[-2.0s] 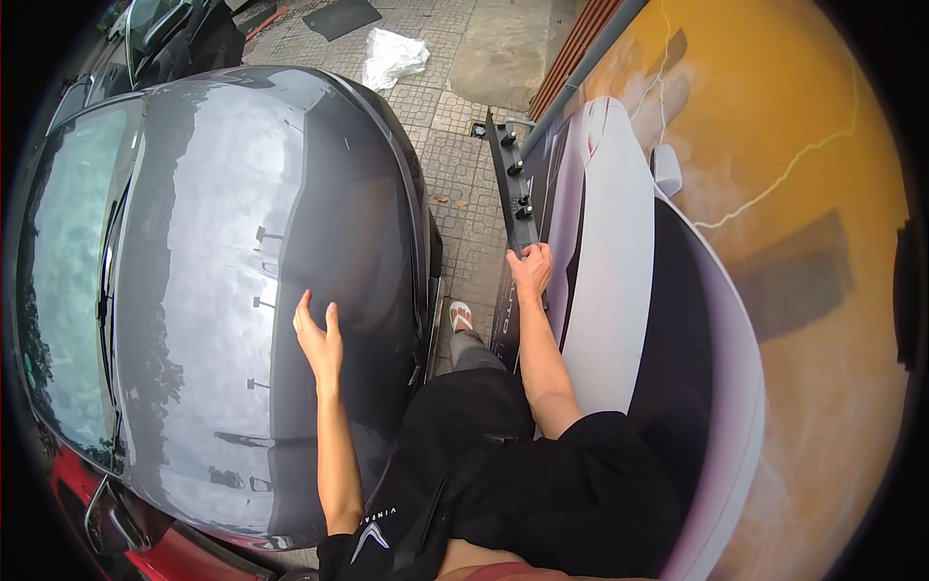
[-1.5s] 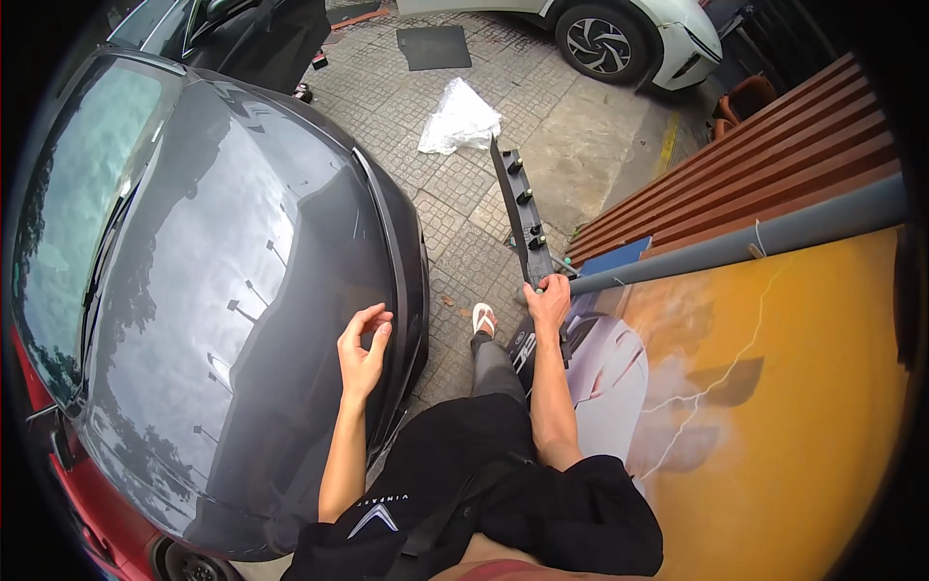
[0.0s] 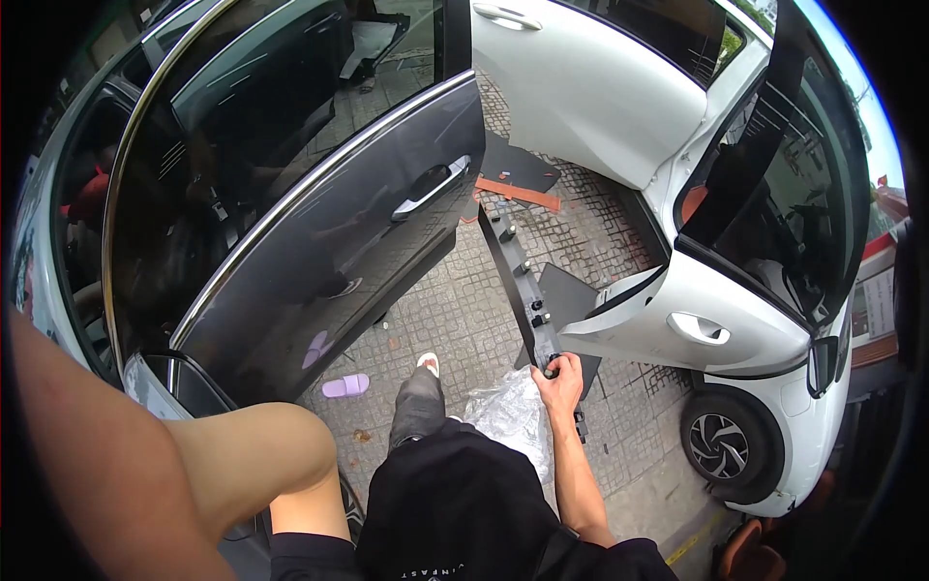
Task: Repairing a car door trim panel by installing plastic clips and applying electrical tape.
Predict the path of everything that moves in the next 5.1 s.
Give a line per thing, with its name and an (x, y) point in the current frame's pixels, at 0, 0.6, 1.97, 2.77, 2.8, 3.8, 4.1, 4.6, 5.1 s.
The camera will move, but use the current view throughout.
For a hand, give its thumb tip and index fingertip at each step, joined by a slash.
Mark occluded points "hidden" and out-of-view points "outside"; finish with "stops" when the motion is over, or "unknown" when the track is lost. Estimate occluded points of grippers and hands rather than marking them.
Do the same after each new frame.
long black plastic trim panel: (528, 308) (530, 161) (287, 115) (174, 226) (171, 230) (162, 260) stops
roll of black electrical tape: hidden hidden (149, 216) (149, 216) (149, 216) (167, 227) (151, 223) (158, 258) (147, 259)
small white plastic clip: (539, 320) (538, 144) (280, 92) (163, 207) (160, 212) (144, 250) stops
left hand: (204, 321)/(103, 151) (536, 128)/(531, 121) (344, 116)/(342, 131) (240, 174)/(255, 176) (240, 176)/(254, 178) (220, 217)/(224, 213) (179, 237)/(181, 241) (160, 262)/(164, 269) (155, 243)/(156, 247)
right hand: (536, 371)/(554, 371) (543, 192)/(555, 189) (314, 98)/(312, 91) (195, 199)/(193, 191) (191, 204)/(189, 196) (175, 230)/(171, 227) (154, 220)/(153, 222) (166, 245)/(163, 247) (158, 238)/(153, 238)

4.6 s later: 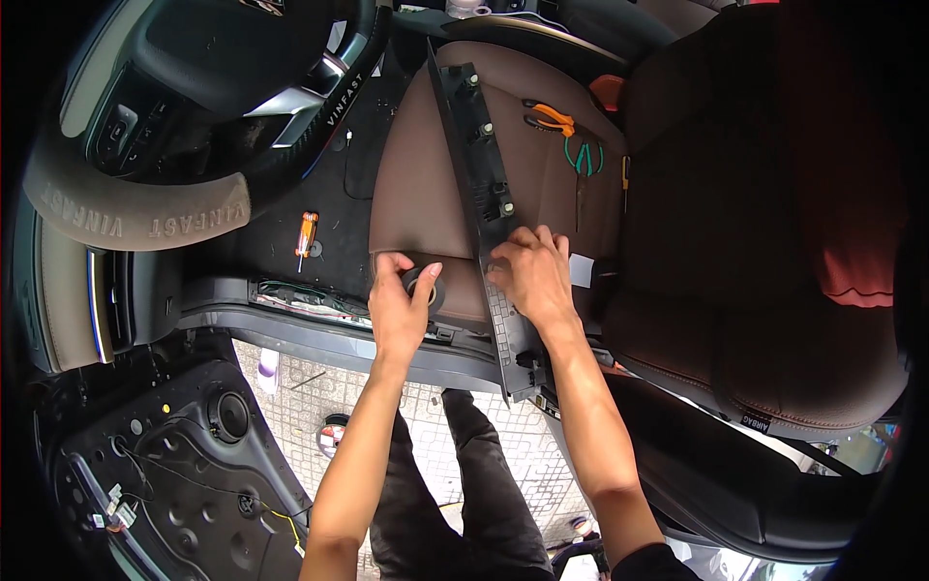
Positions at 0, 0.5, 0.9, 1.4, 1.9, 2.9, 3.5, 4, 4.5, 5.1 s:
roll of black electrical tape: (424, 288) (438, 242) (439, 241) (399, 484) outside outside hidden hidden hidden outside
small white plastic clip: (482, 290) (478, 320) (358, 361) (347, 452) hidden hidden hidden hidden (423, 553) outside
left hand: (433, 267)/(411, 269) (457, 314)/(461, 292) (343, 365)/(351, 354) (329, 490)/(337, 469) outside outside outside/(423, 568) outside outside outside
right hand: (497, 275)/(501, 258) (469, 330)/(481, 309) (420, 274)/(436, 241) (413, 516)/(407, 465) outside outside outside outside outside outside

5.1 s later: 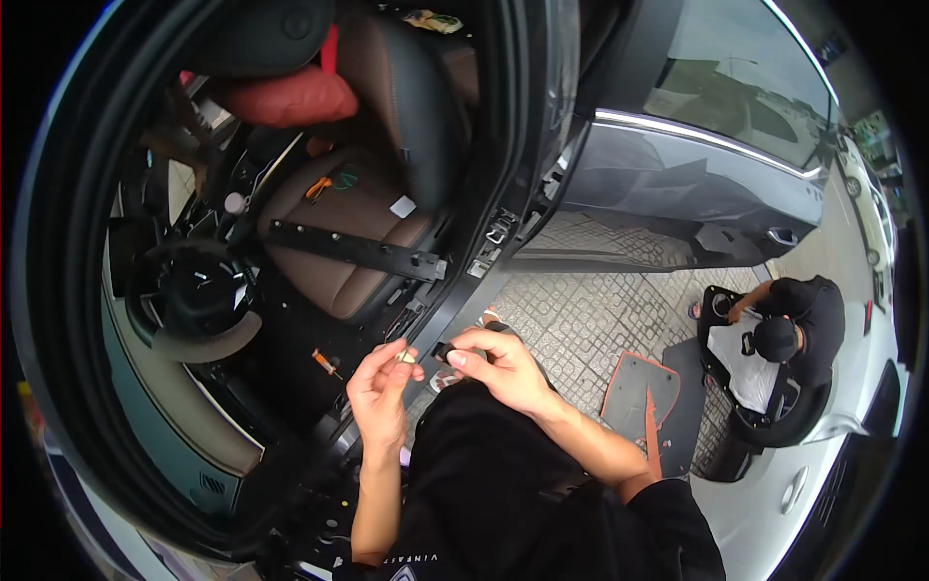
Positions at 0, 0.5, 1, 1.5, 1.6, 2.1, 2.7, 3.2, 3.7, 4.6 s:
roll of black electrical tape: (491, 334) hidden hidden hidden (443, 374) hidden hidden (600, 367) (538, 392) (558, 379)
small white plastic clip: (408, 356) (381, 365) (408, 362) (383, 366) (395, 363) (439, 375) (535, 352) (571, 389) (511, 406) (525, 384)
left hand: (405, 366)/(398, 344) (386, 379)/(377, 351) (405, 371)/(396, 355) (385, 373)/(382, 358) (392, 373)/(390, 360) (439, 385)/(439, 376) (535, 360)/(528, 348) (564, 389)/(564, 380) (515, 410)/(502, 392) (528, 393)/(523, 380)
right hand: (449, 360)/(441, 359) (410, 369)/(407, 365) (423, 368)/(426, 361) (406, 378)/(413, 371) (414, 382)/(422, 376) (459, 386)/(456, 388) (566, 372)/(558, 361) (592, 401)/(590, 380) (527, 426)/(521, 408) (540, 402)/(539, 382)

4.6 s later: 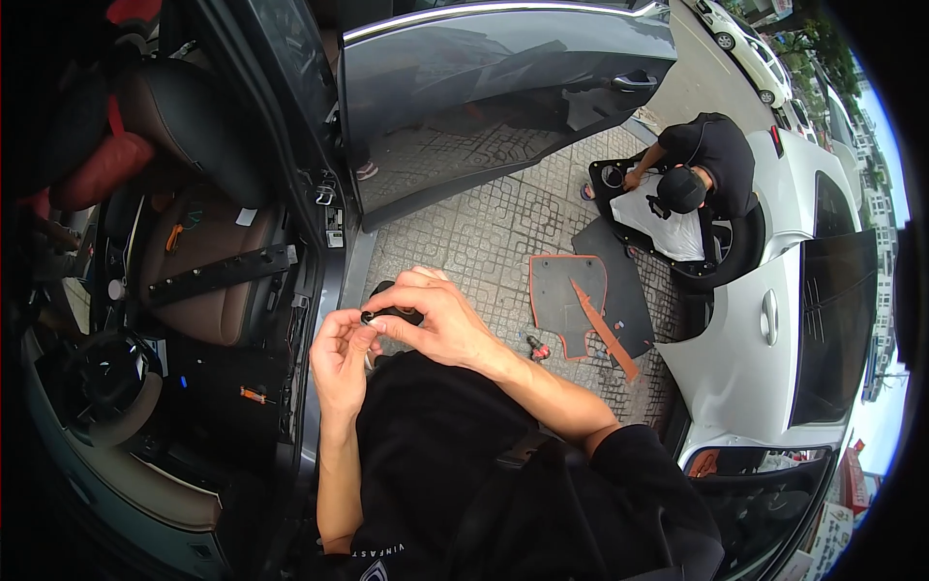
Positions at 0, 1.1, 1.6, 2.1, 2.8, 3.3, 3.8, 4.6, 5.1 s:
roll of black electrical tape: (389, 299) (413, 298) (400, 305) (411, 303) (407, 297) (404, 294) (389, 307) (389, 330) (267, 263)
small white plastic clip: (366, 320) (400, 333) (393, 330) (391, 315) (382, 309) (378, 308) (361, 312) (272, 338) (236, 349)
left hand: (369, 327)/(365, 317) (390, 338)/(413, 330) (387, 335)/(394, 328) (382, 321)/(381, 310) (381, 308)/(380, 305) (386, 308)/(378, 304) (361, 308)/(357, 307) (276, 347)/(286, 341) (235, 348)/(235, 343)
right hand: (378, 331)/(371, 310) (415, 335)/(403, 320) (402, 337)/(396, 326) (406, 325)/(398, 297) (398, 326)/(388, 303) (394, 318)/(392, 309) (384, 333)/(380, 322) (398, 341)/(375, 313) (276, 275)/(265, 257)

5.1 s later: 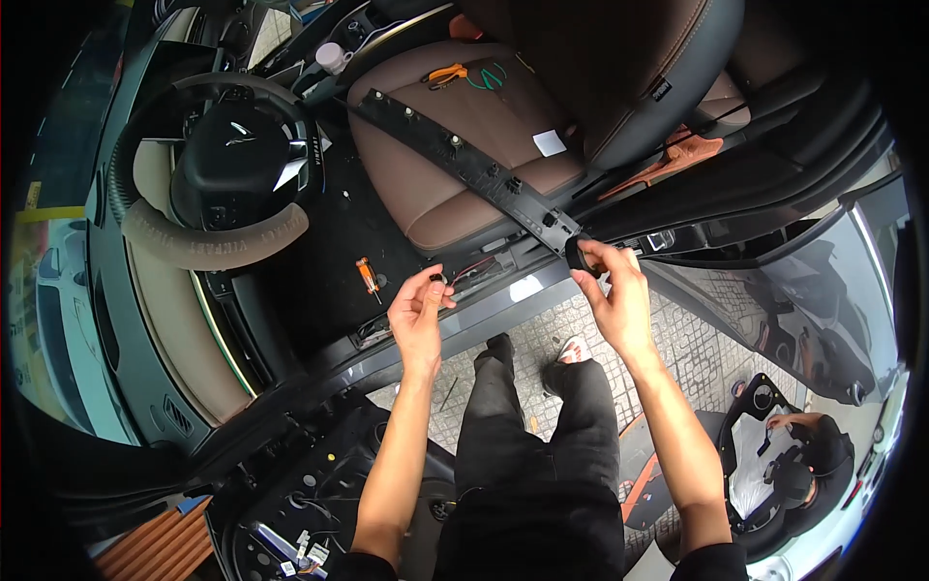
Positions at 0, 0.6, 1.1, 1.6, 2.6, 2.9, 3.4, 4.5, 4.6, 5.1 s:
long black plastic trim panel: (472, 168) (472, 168) (472, 168) (496, 182) (481, 187) (478, 189) (479, 187) (468, 184) (467, 182) (474, 182)
roll of black electrical tape: (582, 256) (511, 129) stops
small white plastic clip: (438, 280) (471, 203) (550, 185) (546, 203) hidden hidden (530, 227) (516, 227) stops
left hand: (440, 282)/(442, 270) (480, 228)/(475, 217) (523, 242)/(502, 240) (555, 229)/(546, 233) (536, 239)/(529, 246) (527, 243)/(526, 248) (526, 244)/(526, 252) stops
right hand: (577, 279)/(586, 247) (511, 153)/(508, 143) (574, 209)/(573, 199) (570, 218)/(569, 211) (557, 240)/(553, 228) (554, 251)/(550, 233) (552, 257)/(548, 234) (538, 258)/(536, 238) (537, 253)/(535, 236) (548, 238)/(549, 237)

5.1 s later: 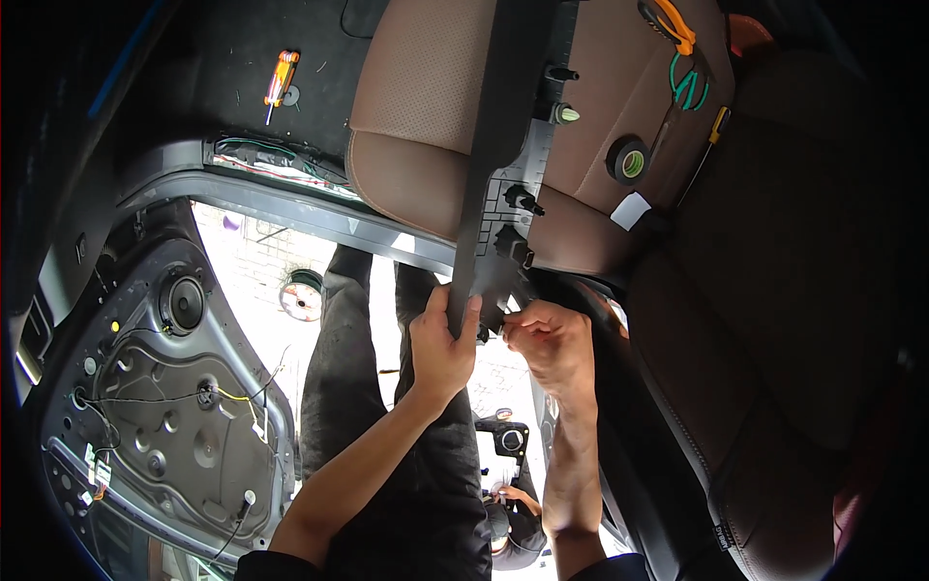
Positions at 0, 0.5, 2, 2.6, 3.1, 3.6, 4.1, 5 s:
long black plastic trim panel: (515, 145) (525, 143) (511, 107) stops
roll of black electrical tape: (629, 160) (629, 160) (629, 160) (629, 160) (628, 158) (549, 363) outside outside
small white plastic clip: (569, 115) (580, 122) (543, 104) (604, 211) (524, 248) (374, 354) (381, 511) outside
left hand: (478, 298)/(464, 302) (479, 301)/(466, 297) (464, 210)/(419, 139) (518, 176)/(495, 94) (528, 266)/(517, 233) (416, 393)/(431, 367) outside outside
right hand: (510, 328)/(512, 325) (517, 326)/(513, 318) (607, 170)/(624, 150) (585, 218)/(606, 201) (622, 195)/(639, 175) (497, 387)/(574, 341) outside outside

